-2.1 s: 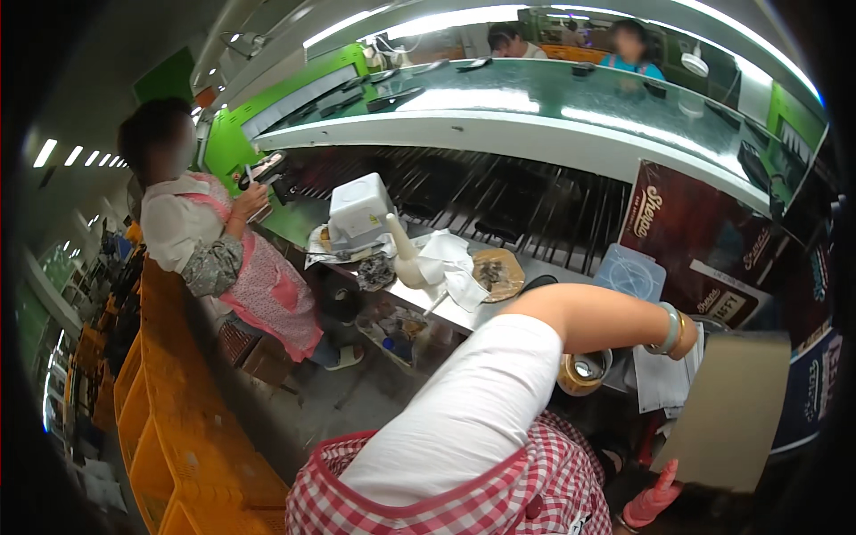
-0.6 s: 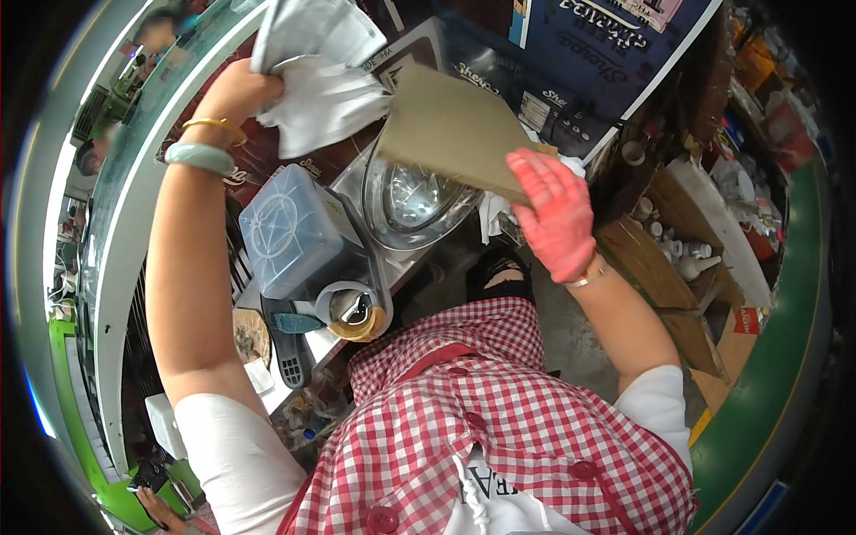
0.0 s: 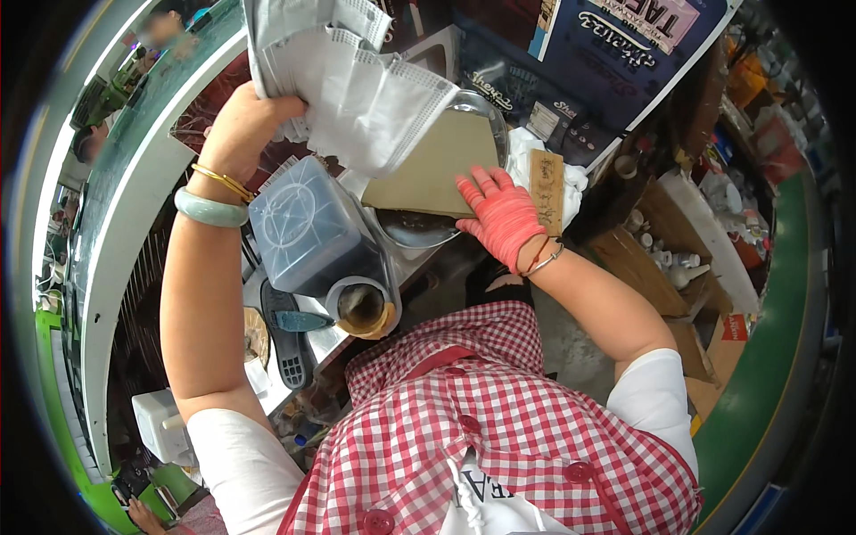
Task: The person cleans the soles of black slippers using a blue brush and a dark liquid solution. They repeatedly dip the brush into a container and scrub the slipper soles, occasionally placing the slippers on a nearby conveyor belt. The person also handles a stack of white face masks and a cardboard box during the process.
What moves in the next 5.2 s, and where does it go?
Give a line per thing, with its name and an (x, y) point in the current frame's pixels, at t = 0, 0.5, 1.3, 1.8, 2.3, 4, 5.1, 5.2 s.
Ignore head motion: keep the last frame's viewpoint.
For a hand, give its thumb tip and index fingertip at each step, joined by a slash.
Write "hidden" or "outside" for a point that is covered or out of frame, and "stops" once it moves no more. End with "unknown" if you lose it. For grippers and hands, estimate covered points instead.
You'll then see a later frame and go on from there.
stack of tan cardboard sheets: (439, 167) (444, 156) (467, 142) (454, 158) (453, 158) (470, 117) stops
stack of white face masks: (345, 83) (259, 78) (180, 182) (219, 190) (192, 239) (436, 125) (438, 190) (433, 191)
left hand: (296, 106)/(308, 90) (265, 112)/(275, 90) (144, 180)/(233, 109) (173, 187)/(276, 134) (192, 235)/(249, 197) (436, 146)/(447, 143) (418, 149)/(442, 114) (412, 132)/(434, 96)
right hand: (467, 218)/(466, 178) (487, 219)/(481, 190) (515, 59)/(516, 48) (509, 125)/(525, 104) (456, 221)/(463, 183) (556, 209)/(537, 194) (474, 229)/(479, 191) (459, 230)/(462, 192)

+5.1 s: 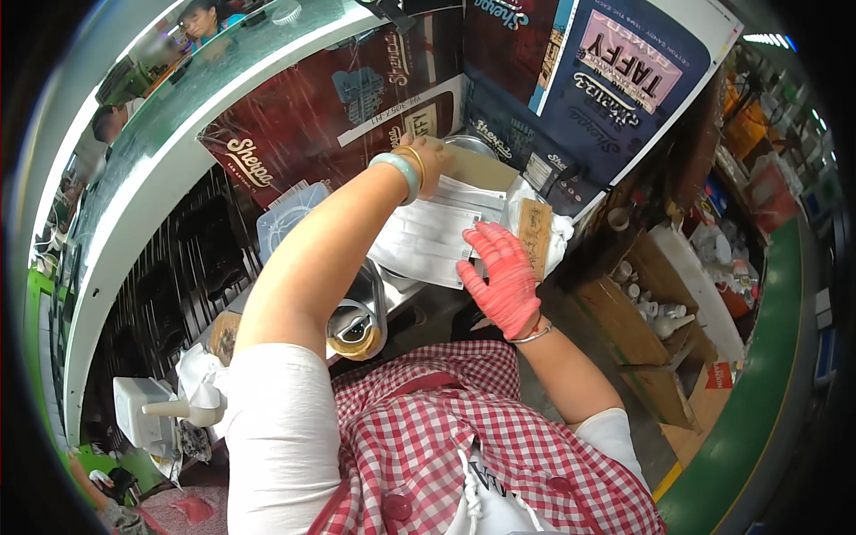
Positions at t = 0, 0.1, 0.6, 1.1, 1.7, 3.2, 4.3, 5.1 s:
stack of white face masks: (435, 230) (431, 230) (423, 227) (436, 228) (444, 246) stops
translucent plastic liquid dispenser with cup: (314, 254) (314, 254) (314, 254) (314, 254) (314, 254) (325, 265) (416, 154) (441, 154)
left hand: (420, 190)/(447, 159) (417, 173)/(441, 141) (211, 183)/(203, 177) (289, 204)/(298, 194) (292, 208)/(291, 210) (273, 224)/(286, 220) (377, 62)/(405, 75) (429, 87)/(445, 98)
right hand: (463, 268)/(470, 234) (449, 268)/(456, 234) (407, 199)/(411, 179) (412, 216)/(415, 200) (498, 219)/(497, 206) (388, 329)/(380, 335) (423, 274)/(407, 282) (426, 266)/(415, 264)

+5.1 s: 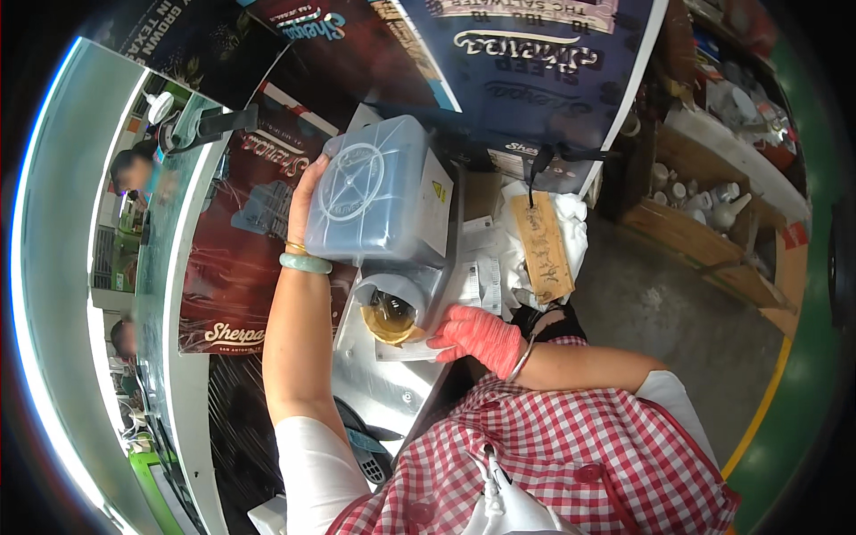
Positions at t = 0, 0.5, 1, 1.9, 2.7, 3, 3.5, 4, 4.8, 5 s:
translucent plastic liquid dispenser with cup: (385, 221) (389, 219) (378, 243) stops
black slipper sole: (364, 448) (364, 448) (364, 448) (358, 440) (384, 391) (379, 394) (342, 392) (331, 418) (365, 407) (365, 407)
blue brush: (364, 440) (364, 440) (364, 440) (349, 436) (330, 352) (346, 363) (386, 325) (385, 316) (398, 317) (392, 319)
left hand: (324, 158)/(351, 153) (316, 159)/(350, 152) (312, 379)/(320, 354) (400, 458)/(360, 456) (370, 414)/(389, 401) (367, 404)/(388, 392) (332, 421)/(349, 396) (326, 445)/(335, 420) (321, 332)/(312, 312) (332, 334)/(325, 308)
right hand: (442, 332)/(433, 331) (452, 332)/(448, 332) (462, 340)/(450, 325) (368, 432)/(361, 418) (367, 337)/(354, 295) (376, 340)/(364, 316) (399, 303)/(398, 286) (396, 285)/(399, 271) (414, 291)/(415, 277) (409, 296)/(410, 281)

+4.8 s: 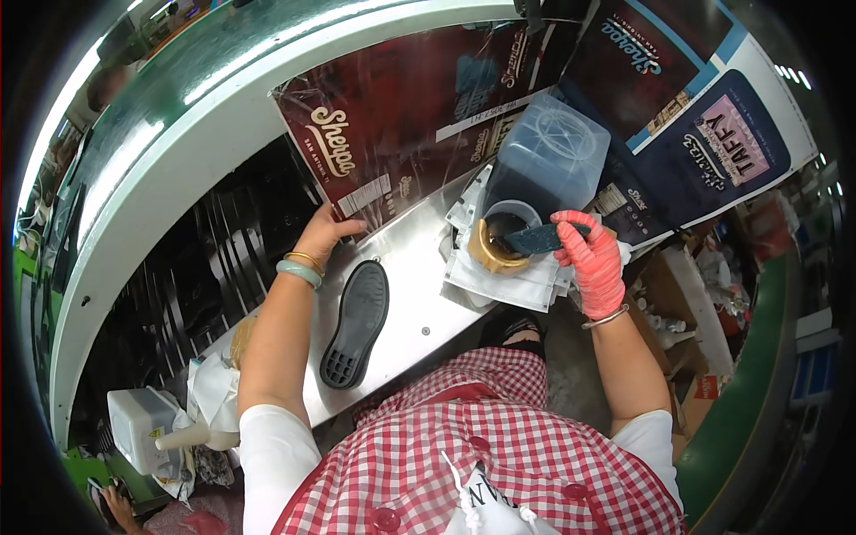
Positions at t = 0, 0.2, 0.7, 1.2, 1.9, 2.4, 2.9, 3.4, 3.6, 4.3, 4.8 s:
black slipper sole: (354, 325) (354, 325) (354, 325) (357, 319) (361, 318) (399, 298) (394, 300) (396, 302) (393, 293) (391, 287) (416, 333)
blue brush: (539, 238) (535, 235) (537, 231) (548, 241) (540, 243) (538, 238) (516, 261) (426, 317) (422, 327) (408, 380) (382, 400)
left hand: (362, 220)/(356, 197) (365, 231)/(371, 203) (372, 230)/(374, 205) (348, 334)/(330, 318) (339, 357)/(351, 318) (363, 318)/(389, 288) (348, 313)/(387, 290) (337, 319)/(394, 292) (334, 314)/(389, 285) (328, 300)/(390, 270) (348, 304)/(426, 306)
right hand: (563, 227)/(557, 220) (558, 228)/(553, 220) (560, 224)/(554, 214) (562, 222)/(554, 213) (549, 214)/(541, 209) (556, 211)/(548, 207) (564, 234)/(548, 235) (471, 277)/(456, 277) (464, 289)/(448, 289) (450, 334)/(438, 329) (425, 330)/(418, 333)

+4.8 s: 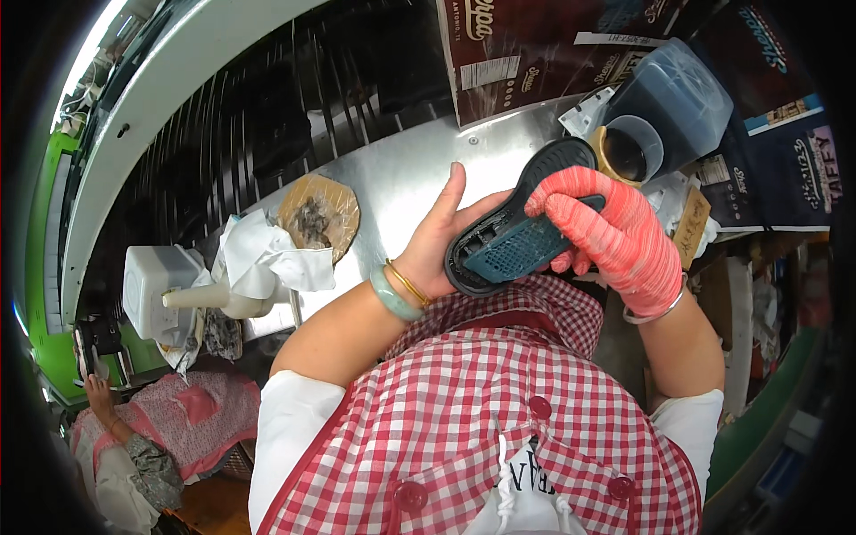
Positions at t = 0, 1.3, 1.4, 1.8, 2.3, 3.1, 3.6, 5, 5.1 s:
black slipper sole: (515, 218) (502, 267) (503, 266) (416, 168) (471, 197) (522, 159) (530, 171) (496, 196) (494, 200)
blue brush: (519, 246) (534, 250) (546, 256) (666, 165) (650, 162) (570, 202) (599, 163) (525, 273) (514, 278)
left hand: (449, 163)/(530, 195) (471, 170)/(517, 248) (467, 178)/(510, 250) (354, 187)/(396, 161) (417, 214)/(468, 212) (465, 196)/(528, 185) (484, 229)/(537, 205) (424, 213)/(499, 214) (420, 215)/(496, 215)
right hand: (556, 197)/(539, 204) (555, 213)/(544, 223) (570, 219)/(558, 229) (696, 165)/(687, 157) (674, 151)/(665, 150) (617, 197)/(592, 183) (636, 170)/(623, 153) (558, 259)/(543, 252) (550, 266)/(534, 256)

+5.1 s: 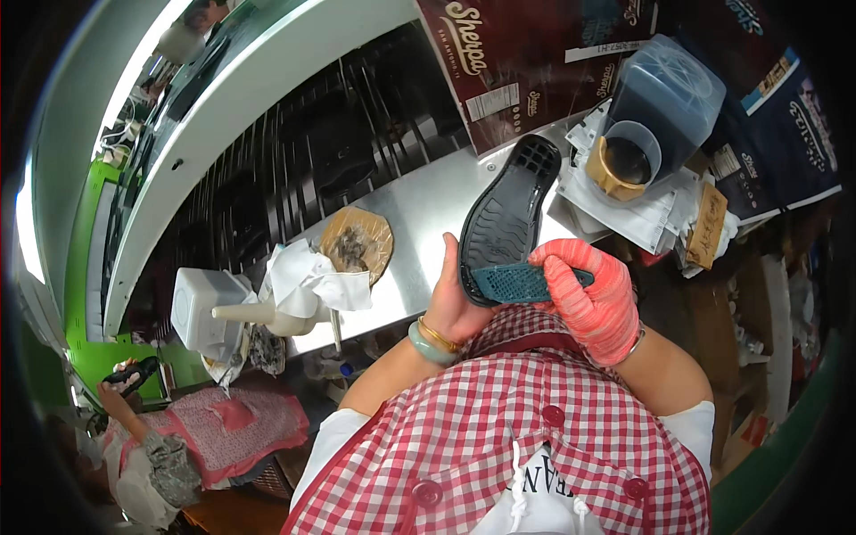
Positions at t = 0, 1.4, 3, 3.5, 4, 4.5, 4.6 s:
black slipper sole: (507, 218) (464, 234) (450, 237) (366, 265) (425, 259) (441, 249) (439, 255)
blue brush: (519, 282) (473, 227) (541, 199) (571, 128) (540, 141) (531, 186) (534, 211)
left hand: (441, 235)/(510, 231) (448, 186)/(458, 229) (407, 217)/(454, 232) (298, 224)/(310, 158) (441, 189)/(366, 198) (427, 239)/(397, 203) (431, 236)/(396, 206)
right hand: (550, 269)/(537, 262) (492, 210)/(482, 214) (592, 230)/(574, 203) (625, 122)/(601, 110) (590, 133)/(567, 114) (577, 170)/(554, 145) (576, 187)/(554, 175)

